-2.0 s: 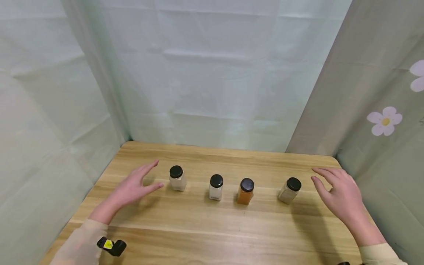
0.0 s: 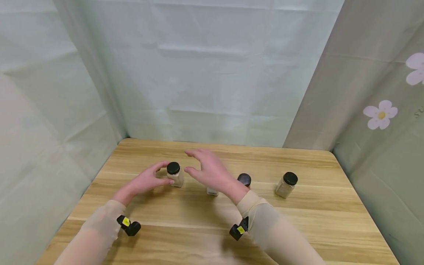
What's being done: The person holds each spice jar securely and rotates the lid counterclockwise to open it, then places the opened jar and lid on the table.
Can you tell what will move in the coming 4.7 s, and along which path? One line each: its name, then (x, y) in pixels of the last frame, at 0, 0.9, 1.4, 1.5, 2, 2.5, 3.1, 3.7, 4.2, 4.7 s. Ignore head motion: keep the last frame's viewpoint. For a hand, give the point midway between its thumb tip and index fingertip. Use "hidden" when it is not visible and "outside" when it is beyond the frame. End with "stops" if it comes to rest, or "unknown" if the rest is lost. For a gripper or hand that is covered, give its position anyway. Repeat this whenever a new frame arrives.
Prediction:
right hand: (177, 160) (165, 166) (163, 168) stops

